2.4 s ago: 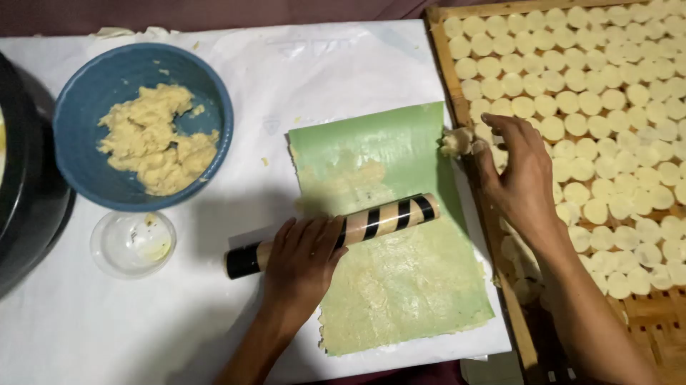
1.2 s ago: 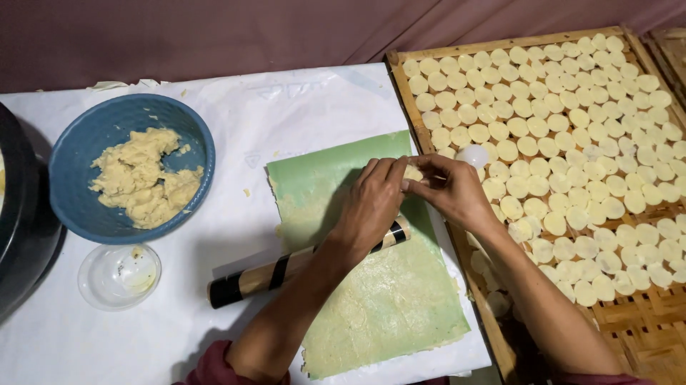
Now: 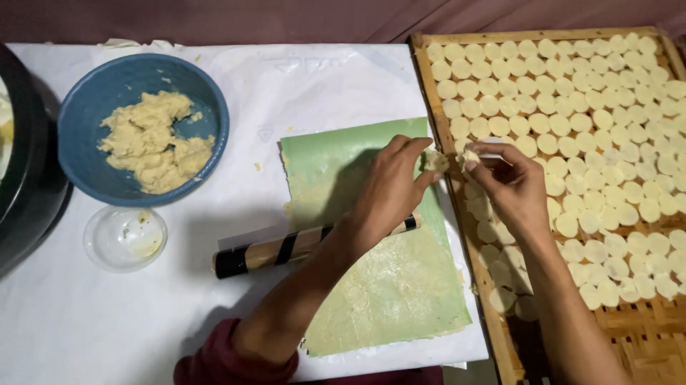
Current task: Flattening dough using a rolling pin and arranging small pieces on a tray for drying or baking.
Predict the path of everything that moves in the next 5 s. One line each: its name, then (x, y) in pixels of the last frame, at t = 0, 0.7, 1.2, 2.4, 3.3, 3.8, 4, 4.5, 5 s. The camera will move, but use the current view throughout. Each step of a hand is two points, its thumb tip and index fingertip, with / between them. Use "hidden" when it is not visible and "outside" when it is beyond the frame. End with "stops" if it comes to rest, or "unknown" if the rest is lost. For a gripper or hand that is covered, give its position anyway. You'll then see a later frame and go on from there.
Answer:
black-striped rolling pin: (315, 244) (325, 256) (297, 214) (307, 204) (306, 179) (305, 201) (305, 200) (304, 186) (305, 181)
pinch of dough: (469, 158) (373, 173) (314, 182) (314, 182) hidden hidden hidden hidden hidden
left hand: (434, 176)/(429, 144) (325, 276)/(322, 242) (301, 226)/(293, 199) (306, 219)/(298, 187) (283, 129)/(261, 103) (300, 214)/(294, 186) (298, 207)/(283, 176) (293, 198)/(285, 168) (291, 164)/(275, 142)
right hand: (464, 166)/(471, 147) (327, 201)/(308, 188) (347, 173)/(337, 161) (337, 200)/(333, 160) (326, 105)/(331, 75) (319, 147)/(321, 146) (335, 160)/(322, 150) (330, 178)/(323, 150) (324, 142)/(315, 119)

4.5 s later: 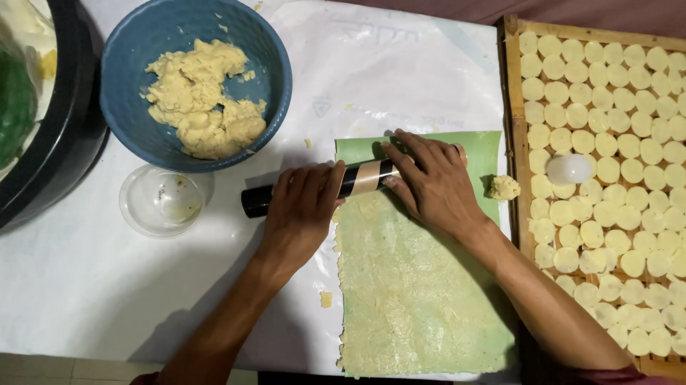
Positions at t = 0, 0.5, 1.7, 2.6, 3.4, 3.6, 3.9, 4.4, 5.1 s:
black-striped rolling pin: (354, 180) (355, 172) (348, 212) (353, 173) (343, 152) (350, 154) (365, 239) (368, 213) (369, 207)
left hand: (343, 194)/(343, 161) (347, 156)/(332, 127) (351, 220)/(345, 197) (344, 147)/(316, 105) (321, 170)/(311, 133) (324, 171)/(317, 139) (345, 258)/(336, 227) (359, 205)/(330, 171) (362, 204)/(331, 160)
right hand: (387, 178)/(384, 146) (388, 137)/(380, 108) (376, 150)/(358, 139) (366, 136)/(368, 91) (360, 83)/(375, 48) (392, 85)/(389, 61) (394, 237)/(393, 196) (383, 198)/(388, 152) (377, 194)/(389, 140)

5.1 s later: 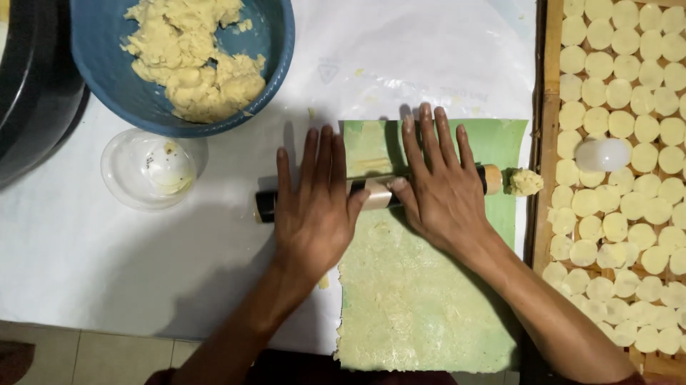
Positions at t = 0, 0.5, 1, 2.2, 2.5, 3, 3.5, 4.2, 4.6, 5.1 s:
black-striped rolling pin: (378, 194) (370, 161) (366, 184) (364, 114) (366, 103) (339, 189) (317, 202) (316, 201) (305, 192) (287, 181)
small dough lump: (524, 183) (524, 183) (524, 183) (524, 183) (524, 183) (513, 188) (532, 159) (535, 96) (530, 89) (499, 119)
left hand: (371, 189)/(339, 138) (349, 113)/(317, 65) (364, 218)/(353, 181) (365, 141)/(345, 95) (354, 133)/(339, 78) (313, 243)/(287, 190) (292, 260)/(269, 212) (287, 253)/(267, 205) (274, 251)/(255, 204) (263, 251)/(236, 201)
right hand: (389, 181)/(407, 119) (388, 92)/(402, 44) (397, 159)/(399, 113) (412, 9)/outside (542, 102)/(539, 87) (521, 198)/(519, 174) (543, 164)/(542, 156) (535, 113)/(542, 95) (536, 115)/(556, 101) (444, 147)/(438, 128)

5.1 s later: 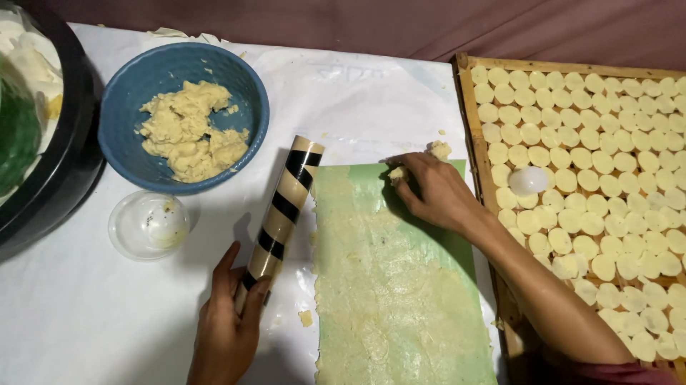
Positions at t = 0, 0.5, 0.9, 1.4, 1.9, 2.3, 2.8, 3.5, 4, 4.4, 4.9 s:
black-striped rolling pin: (279, 222) (296, 228) (332, 196) (340, 215) (345, 212) (344, 197) (343, 197) (332, 174) (322, 159) (337, 213) (324, 198)
pinch of dough: (397, 174) (362, 206) (364, 208) hidden hidden hidden hidden hidden hidden hidden hidden
left hand: (260, 284)/(235, 245) (276, 286)/(250, 245) (311, 243)/(285, 191) (329, 237)/(328, 192) (335, 221)/(342, 196) (343, 180)/(326, 152) (335, 177)/(320, 145) (321, 128)/(317, 117) (327, 175)/(315, 149) (323, 217)/(335, 228) (311, 196)/(323, 227)
right hand: (401, 180)/(395, 168) (364, 211)/(364, 203) (363, 228)/(367, 214) (386, 231)/(386, 216) (376, 214)/(372, 180) (367, 177)/(368, 148) (364, 166)/(369, 140) (357, 93)/(370, 69) (399, 89)/(384, 88) (397, 211)/(385, 187) (370, 202)/(367, 196)

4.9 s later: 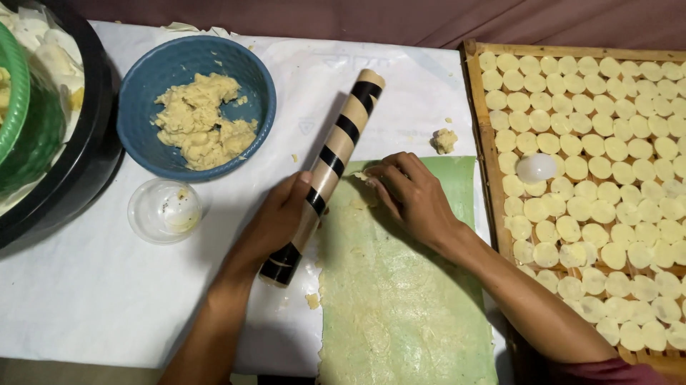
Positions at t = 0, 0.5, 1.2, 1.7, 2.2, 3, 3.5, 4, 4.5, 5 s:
black-striped rolling pin: (325, 178) (333, 176) (326, 177) (337, 196) (326, 168) (349, 213) (364, 196) (379, 189) (369, 203) (401, 195)
left hand: (311, 174)/(325, 206) (328, 201)/(316, 169) (332, 181)/(319, 147) (356, 228)/(338, 184) (330, 147)/(305, 117) (325, 218)/(360, 203) (380, 185)/(392, 161) (442, 159)/(429, 106) (357, 210)/(355, 163) (414, 178)/(431, 148)
right hand: (372, 182)/(370, 177) (379, 196)/(372, 176) (362, 151)/(357, 117) (380, 192)/(378, 152) (346, 119)/(342, 94) (403, 257)/(402, 213) (394, 263)/(407, 216) (402, 247)/(421, 201) (394, 268)/(404, 226) (413, 255)/(441, 213)

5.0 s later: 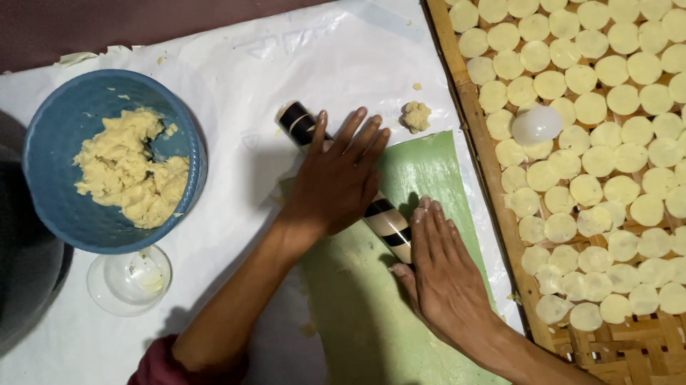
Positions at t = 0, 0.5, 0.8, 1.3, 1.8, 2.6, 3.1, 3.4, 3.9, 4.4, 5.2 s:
black-striped rolling pin: (364, 200) (359, 201) (346, 213) (354, 194) (350, 201) (329, 227) (343, 268) (338, 222) (336, 201) (338, 194) (333, 187)
left hand: (377, 175)/(389, 134) (389, 182)/(366, 123) (353, 216)/(338, 158) (378, 186)/(353, 118) (354, 193)/(337, 140) (317, 247)/(316, 203) (347, 279)/(319, 237) (340, 184)/(296, 136) (311, 138)/(255, 105) (312, 126)/(250, 97) (321, 145)/(274, 105)
right hand: (393, 266)/(415, 212) (381, 283)/(405, 221) (361, 316)/(371, 259) (368, 290)/(390, 225) (370, 292)/(389, 229) (404, 248)/(401, 208) (389, 282)/(393, 232) (376, 191)/(385, 135) (377, 144)/(390, 89) (380, 126)/(396, 75) (356, 135)/(378, 82)

